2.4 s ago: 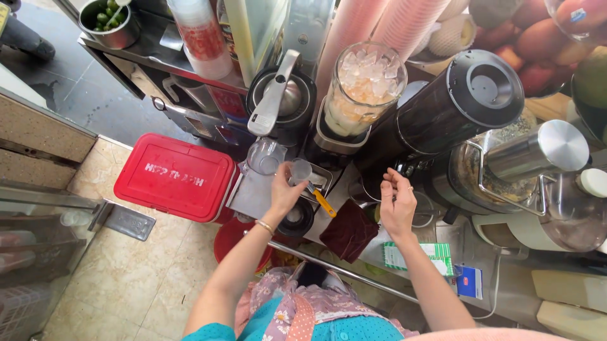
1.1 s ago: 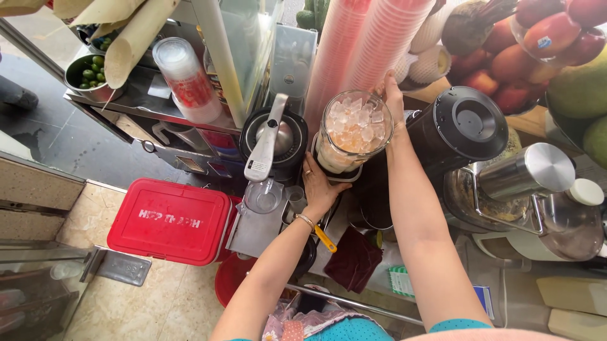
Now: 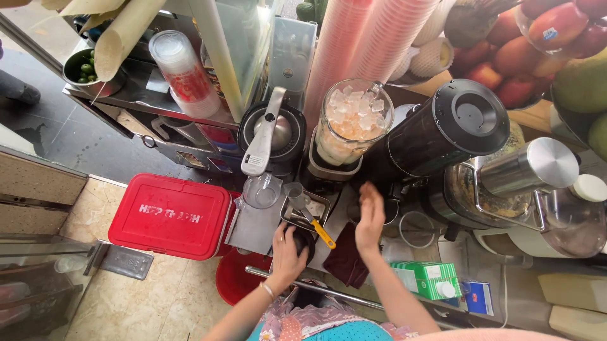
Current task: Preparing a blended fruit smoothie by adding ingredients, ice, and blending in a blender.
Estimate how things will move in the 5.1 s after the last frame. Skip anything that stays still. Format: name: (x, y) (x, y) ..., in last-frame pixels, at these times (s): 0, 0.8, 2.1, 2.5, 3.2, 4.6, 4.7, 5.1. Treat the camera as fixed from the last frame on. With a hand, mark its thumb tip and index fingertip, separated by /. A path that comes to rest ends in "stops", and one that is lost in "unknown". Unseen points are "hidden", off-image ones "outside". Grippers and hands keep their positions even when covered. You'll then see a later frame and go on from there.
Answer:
black blender lid: (298, 245) (301, 198) (352, 87) (351, 92) (349, 94) (343, 104) (344, 106) (348, 110)
left hand: (309, 246)/(292, 218) (323, 241)/(296, 177) (408, 112)/(378, 56) (390, 122)/(380, 63) (398, 113)/(377, 66) (355, 171)/(306, 146) (355, 170)/(306, 147) (356, 170)/(307, 152)
right hand: (367, 197)/(368, 183) (354, 180)/(343, 177) (342, 185)/(344, 175) (350, 171)/(348, 164) (348, 169)/(348, 160) (388, 79)/(372, 73) (389, 75)/(367, 73) (377, 80)/(362, 83)

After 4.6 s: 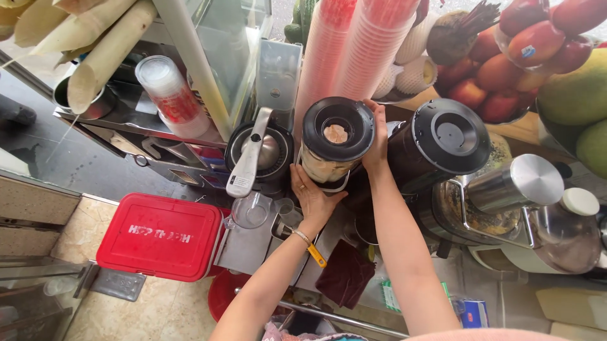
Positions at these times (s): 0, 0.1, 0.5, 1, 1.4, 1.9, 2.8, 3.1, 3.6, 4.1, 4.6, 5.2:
glass blender jar: (331, 152) (333, 152) (333, 154) (341, 164) (342, 168) (347, 150) (332, 147) (332, 138) (322, 144) stops
black blender lid: (338, 129) (339, 130) (341, 133) (349, 141) (351, 147) (355, 131) (339, 124) (340, 115) (333, 115) stops
dark red cloth: (345, 274) (345, 274) (345, 274) (345, 274) (345, 274) (345, 274) (345, 274) (345, 274) (345, 274) (345, 274) (333, 255) (323, 242)
left hand: (345, 194)/(298, 165) (345, 193)/(298, 165) (347, 193)/(298, 170) (347, 195)/(313, 150) (349, 193)/(313, 155) (333, 177)/(327, 124) (339, 195)/(297, 153) (342, 186)/(291, 150) (357, 106)/(354, 78) (359, 106)/(347, 79) (358, 99)/(348, 77) (355, 96)/(346, 63)
right hand: (380, 109)/(366, 102) (381, 105)/(362, 102) (368, 109)/(355, 111) (375, 137)/(366, 132) (378, 137)/(366, 129) (393, 133)/(398, 118) (379, 164)/(377, 163) (353, 171)/(352, 176) (346, 163)/(344, 168) (333, 242)/(336, 231) (312, 293)/(319, 264) (312, 274)/(310, 256)

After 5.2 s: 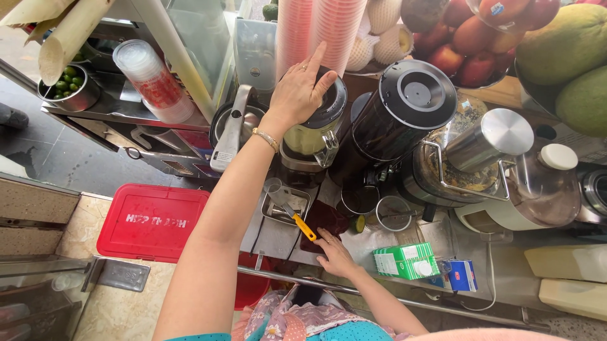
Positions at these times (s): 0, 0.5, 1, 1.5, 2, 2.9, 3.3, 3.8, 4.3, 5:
left hand: (334, 75)/(321, 42) (331, 72)/(314, 38) (329, 70)/(312, 36) (325, 68)/(307, 34) (327, 65)/(309, 34) (326, 63)/(306, 31) (321, 64)/(300, 33) (332, 59)/(314, 26) (340, 47)/(323, 13) (344, 51)/(325, 15)
right hand: (319, 259)/(315, 242) (321, 257)/(317, 239) (320, 257)/(316, 239) (321, 255)/(317, 238) (321, 254)/(317, 237) (323, 251)/(318, 234) (325, 251)/(320, 234) (323, 248)/(319, 233) (325, 236)/(321, 219) (330, 236)/(329, 224)

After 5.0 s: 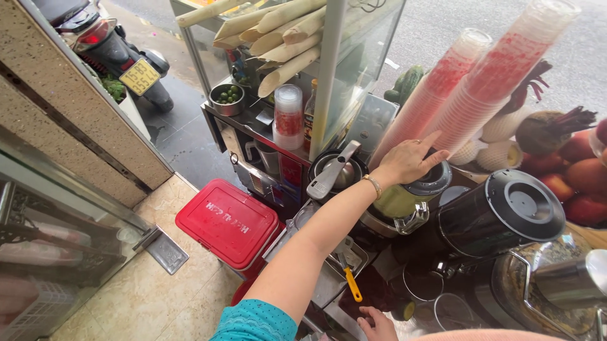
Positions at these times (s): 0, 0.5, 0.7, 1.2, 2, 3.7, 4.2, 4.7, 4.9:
left hand: (446, 154)/(437, 130) (429, 154)/(420, 134) (420, 155)/(412, 136) (404, 137)/(397, 120) (396, 141)/(389, 125) (397, 148)/(382, 129) (399, 141)/(385, 123) (400, 141)/(385, 124) (399, 149)/(385, 129)
right hand: (359, 319)/(362, 307) (368, 313)/(369, 300) (374, 313)/(375, 299) (361, 330)/(360, 317) (354, 331)/(353, 321) (378, 259)/(378, 251) unknown

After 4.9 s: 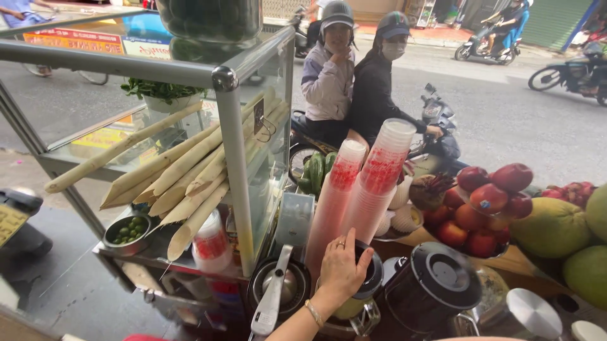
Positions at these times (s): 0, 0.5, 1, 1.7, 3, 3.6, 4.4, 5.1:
left hand: (372, 244)/(351, 223) (381, 247)/(360, 224) (388, 248)/(367, 228) (380, 247)/(362, 224) (350, 228)/(337, 212) (367, 226)/(354, 210) (358, 214)/(349, 198) outside
right hand: (355, 304)/(352, 306) (357, 304)/(354, 309) (364, 314)/(356, 316) outside outside outside outside outside

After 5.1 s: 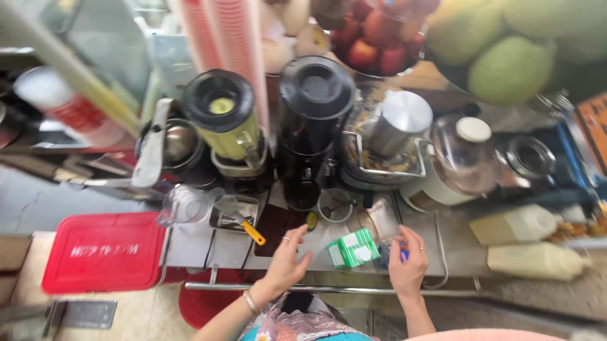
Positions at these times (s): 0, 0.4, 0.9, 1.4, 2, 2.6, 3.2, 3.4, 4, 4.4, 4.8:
black blender lid: (219, 100) (219, 100) (215, 121) (208, 114) (199, 107) (100, 98) (215, 257) (223, 254) (243, 248) (214, 270) (214, 270)
long metal spoon: (313, 228) (313, 228) (313, 228) (313, 228) (313, 228) (313, 228) (335, 225) (340, 224) (347, 216) (156, 139) (127, 155)
left hand: (309, 253)/(304, 225) (229, 165)/(206, 127) (239, 159)/(240, 87) (227, 136)/(239, 81) (222, 120)/(231, 75) (92, 87)/(150, 62) (198, 258)/(225, 242) (211, 254)/(236, 240) (230, 249)/(247, 249) (248, 244)/(227, 237) (246, 243)/(225, 231)
right hand: (394, 241)/(399, 229) (308, 264)/(302, 251) (298, 283)/(291, 273) (299, 285)/(294, 276) (299, 284)/(295, 276) (300, 267)/(296, 260) (363, 220)/(373, 207) (373, 224)/(382, 217) (403, 201)/(401, 202) (323, 123)/(315, 118) (259, 131)/(256, 128)

